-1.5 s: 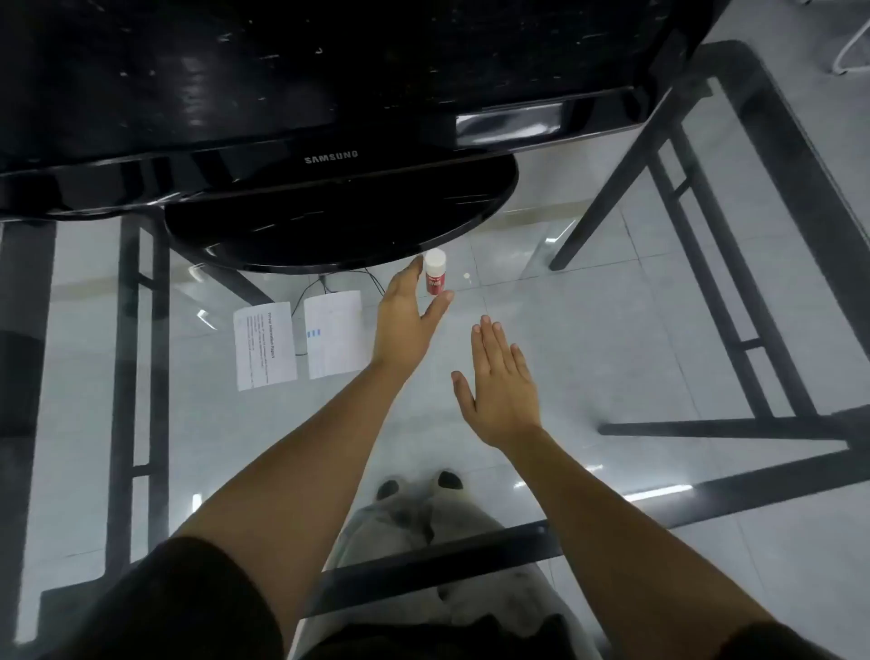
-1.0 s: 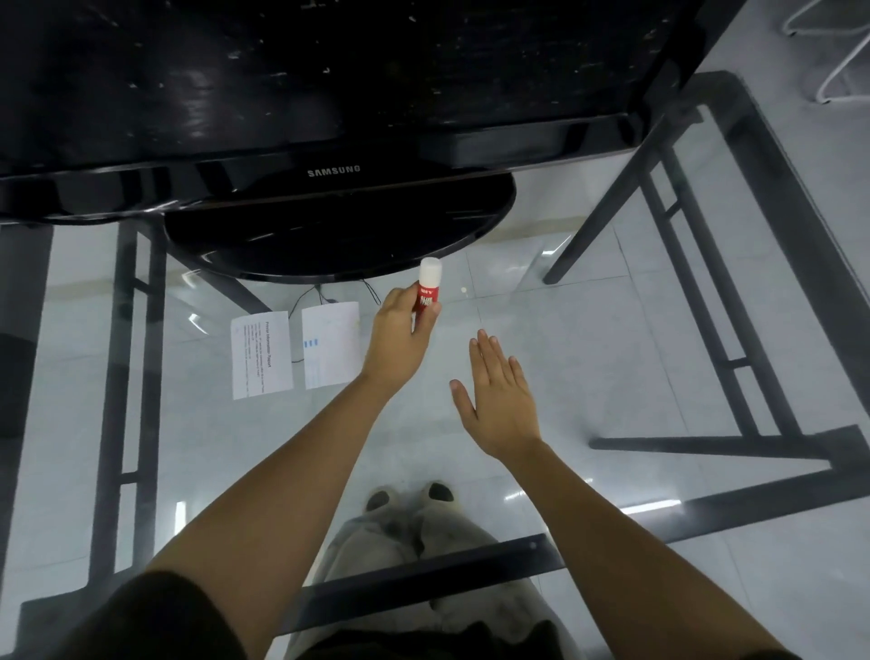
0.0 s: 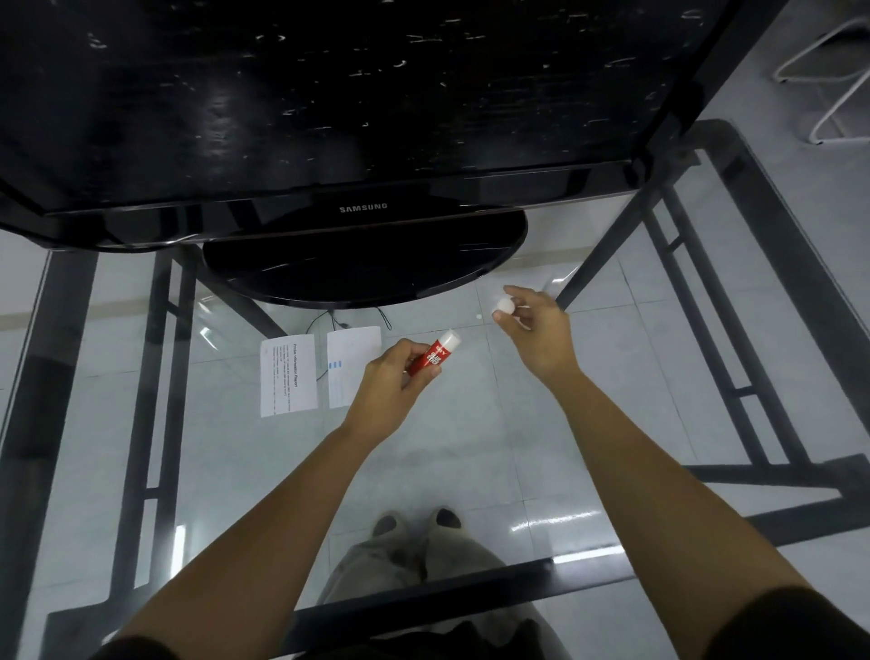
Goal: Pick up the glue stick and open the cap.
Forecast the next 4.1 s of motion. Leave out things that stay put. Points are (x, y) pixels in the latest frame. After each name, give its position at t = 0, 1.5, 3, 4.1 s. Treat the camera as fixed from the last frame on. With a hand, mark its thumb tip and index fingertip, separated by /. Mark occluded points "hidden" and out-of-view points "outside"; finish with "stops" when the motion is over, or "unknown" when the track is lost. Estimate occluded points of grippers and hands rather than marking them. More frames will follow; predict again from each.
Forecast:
red and white glue stick: (434, 355) (427, 286) (404, 273) (395, 281)
left hand: (436, 366)/(428, 352) (379, 296)/(406, 305) (379, 311)/(366, 286) (384, 328)/(354, 283)
right hand: (494, 315)/(503, 293) (448, 264)/(435, 268) (408, 249)/(399, 261) (393, 261)/(390, 266)

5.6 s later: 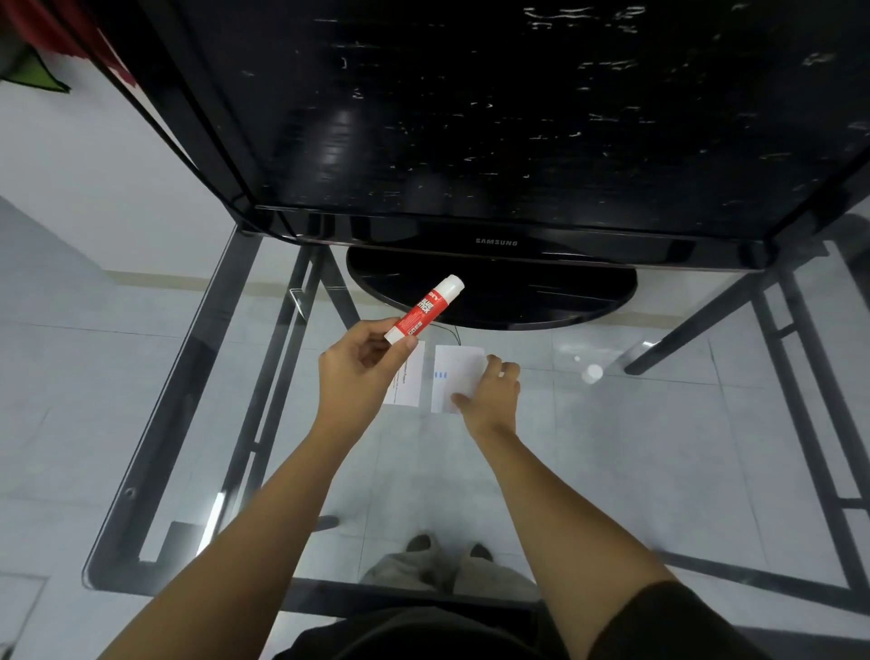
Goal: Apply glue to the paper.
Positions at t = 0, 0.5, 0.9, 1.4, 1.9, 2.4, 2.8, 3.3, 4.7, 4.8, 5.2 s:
red and white glue stick: (424, 310) (427, 324) (446, 385) (441, 423) (438, 424) (454, 439) (457, 434) (472, 450) (479, 401) (476, 387) (485, 389)
paper slip with blue marks: (457, 378) (470, 389) (490, 432) (495, 432) (504, 438) stops
left hand: (412, 340)/(402, 322) (417, 352)/(405, 334) (432, 407)/(430, 394) (416, 417)/(424, 406) (450, 427)/(429, 404) (471, 453)/(462, 433) (473, 452)/(466, 433) (484, 465)/(477, 444) (491, 423)/(481, 407) (488, 402)/(477, 390) (496, 407)/(484, 392)
right hand: (458, 394)/(488, 360) (467, 406)/(488, 372) (490, 451)/(507, 411) (493, 454)/(511, 410) (493, 457)/(514, 411) (502, 453)/(511, 411) stops

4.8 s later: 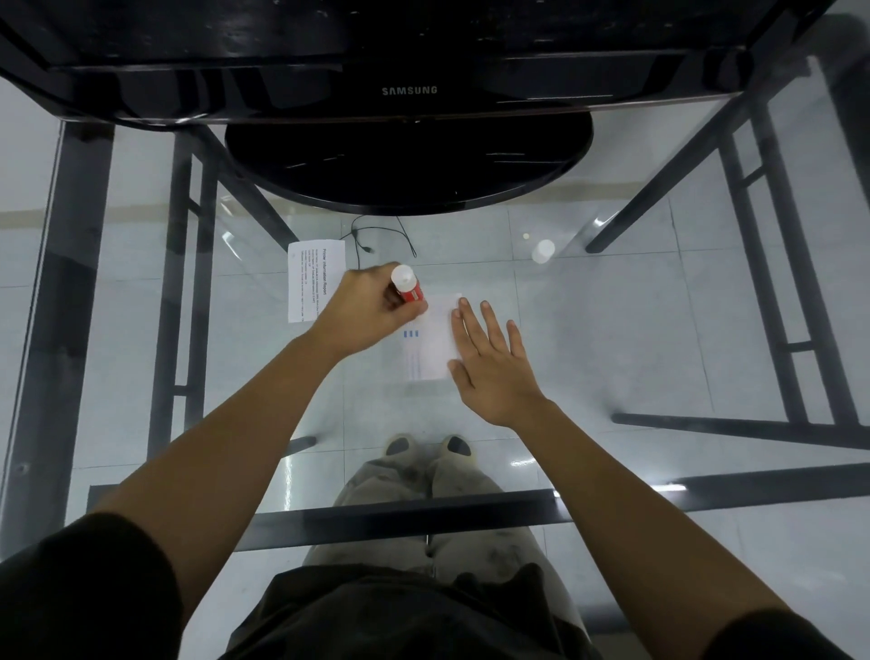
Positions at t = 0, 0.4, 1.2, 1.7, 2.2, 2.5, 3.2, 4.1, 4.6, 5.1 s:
red and white glue stick: (408, 286) (418, 286) (417, 279) (444, 304) (447, 297) (447, 290) (437, 303) (429, 348) (443, 322) (444, 289)
left hand: (423, 301)/(410, 289) (434, 305)/(419, 290) (431, 297)/(419, 284) (456, 327)/(452, 304) (457, 312)/(452, 291) (459, 309)/(455, 291) (451, 331)/(449, 311) (442, 370)/(442, 351) (455, 334)/(451, 316) (456, 301)/(452, 287)
right hand: (449, 357)/(455, 308) (448, 357)/(454, 308) (463, 422)/(455, 368) stops

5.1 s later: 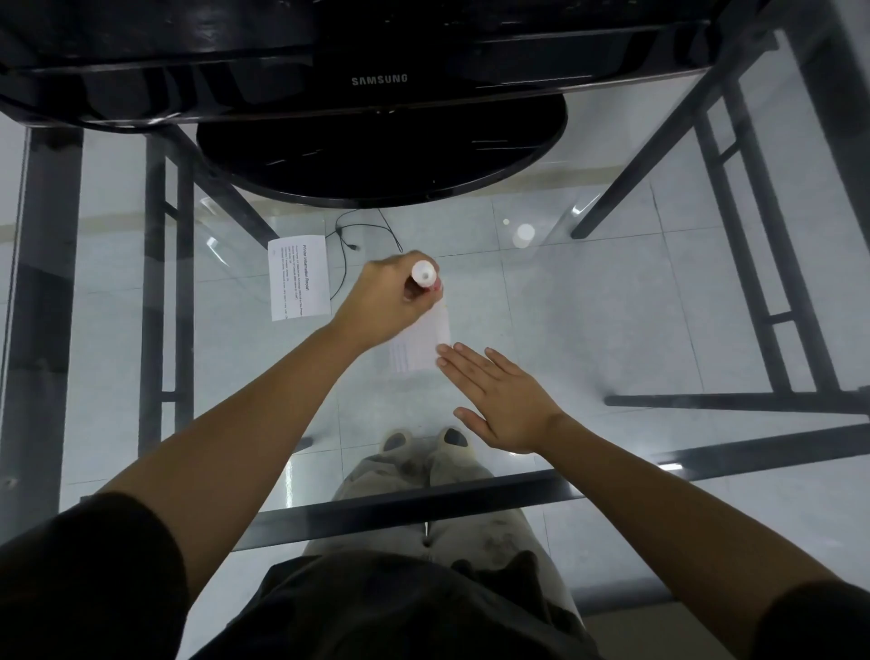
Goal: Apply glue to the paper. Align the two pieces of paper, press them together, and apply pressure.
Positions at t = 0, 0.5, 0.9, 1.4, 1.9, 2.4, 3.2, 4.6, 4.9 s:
red and white glue stick: (426, 278) (416, 260) (412, 319) (408, 339) (395, 333) (375, 325) (444, 218) (492, 210) (492, 210)
left hand: (438, 289)/(433, 275) (429, 274)/(422, 261) (427, 335)/(421, 319) (422, 360)/(422, 339) (410, 355)/(407, 338) (395, 339)/(388, 321) (447, 244)/(440, 219) (323, 285)/(303, 249) (317, 326)/(303, 295)
right hand: (455, 404)/(444, 355) (453, 405)/(442, 356) (454, 405)/(443, 356) (451, 407)/(441, 356) (452, 406)/(442, 356) (442, 395)/(436, 353) (486, 301)/(527, 266) (450, 305)/(489, 273) (406, 338)/(447, 295)

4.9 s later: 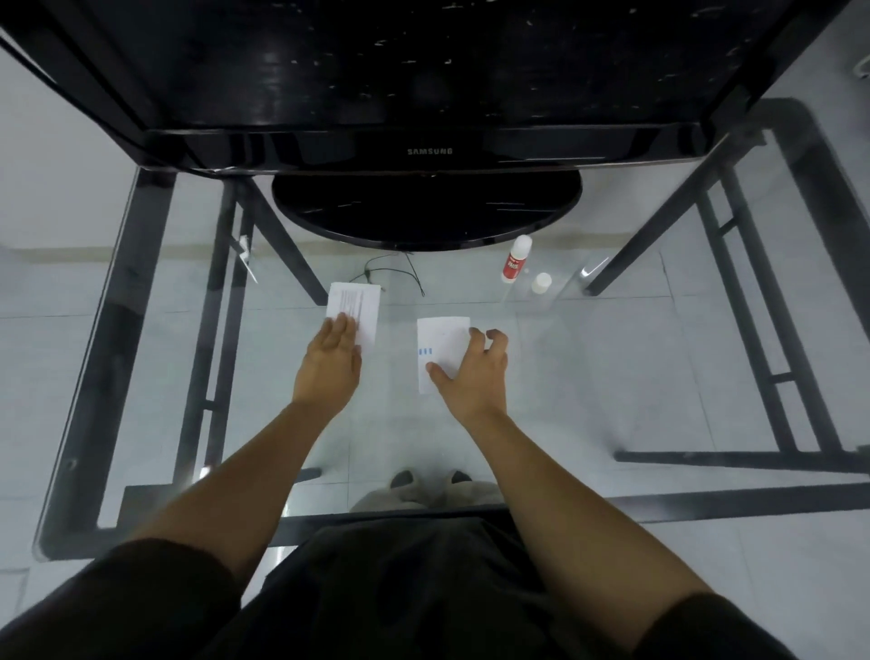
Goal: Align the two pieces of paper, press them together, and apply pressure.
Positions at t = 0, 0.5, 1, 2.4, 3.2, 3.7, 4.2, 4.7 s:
paper slip with blue marks: (443, 354) (443, 354) (440, 348) (489, 304) (441, 321) (438, 342) (439, 338) (443, 335)
paper slip with black heading and text: (352, 317) (381, 350) (383, 350) (441, 336) (439, 316) (437, 303) (437, 303) hidden
left hand: (356, 347)/(346, 320) (388, 383)/(378, 356) (385, 380)/(376, 350) (446, 362)/(435, 326) (416, 296)/(421, 302) (414, 317)/(419, 318) (414, 313)/(411, 313) (414, 310)/(412, 315)
right hand: (433, 363)/(472, 329) (438, 365)/(469, 325) (435, 374)/(471, 318) (500, 348)/(501, 322) (456, 352)/(462, 307) (456, 322)/(467, 315) (457, 318)/(462, 310) (464, 313)/(464, 307)

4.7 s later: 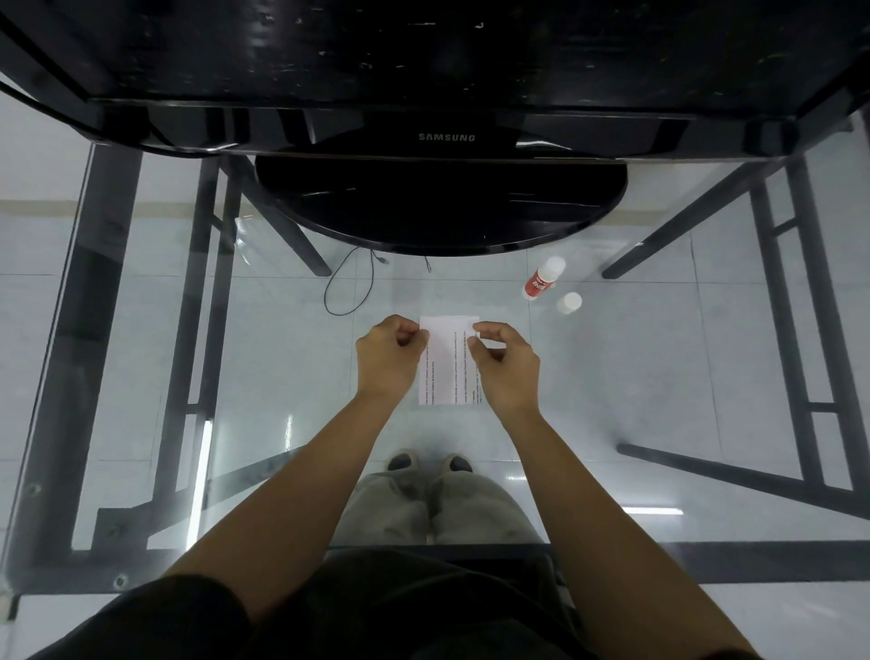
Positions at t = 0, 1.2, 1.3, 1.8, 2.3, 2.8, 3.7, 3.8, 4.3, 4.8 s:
left hand: (418, 329)/(415, 332) (417, 325)/(415, 334) (417, 326)/(416, 334) (418, 325)/(404, 323) (418, 326)/(417, 309) (420, 327)/(418, 309) (424, 356)/(426, 310) (427, 362)/(430, 313) (424, 435)/(431, 392) (432, 358)/(419, 312)
right hand: (476, 336)/(476, 328) (475, 331)/(476, 327) (475, 331)/(476, 328) (470, 333)/(477, 327) (469, 338)/(479, 320) (465, 353)/(476, 326) (455, 365)/(455, 319) stops

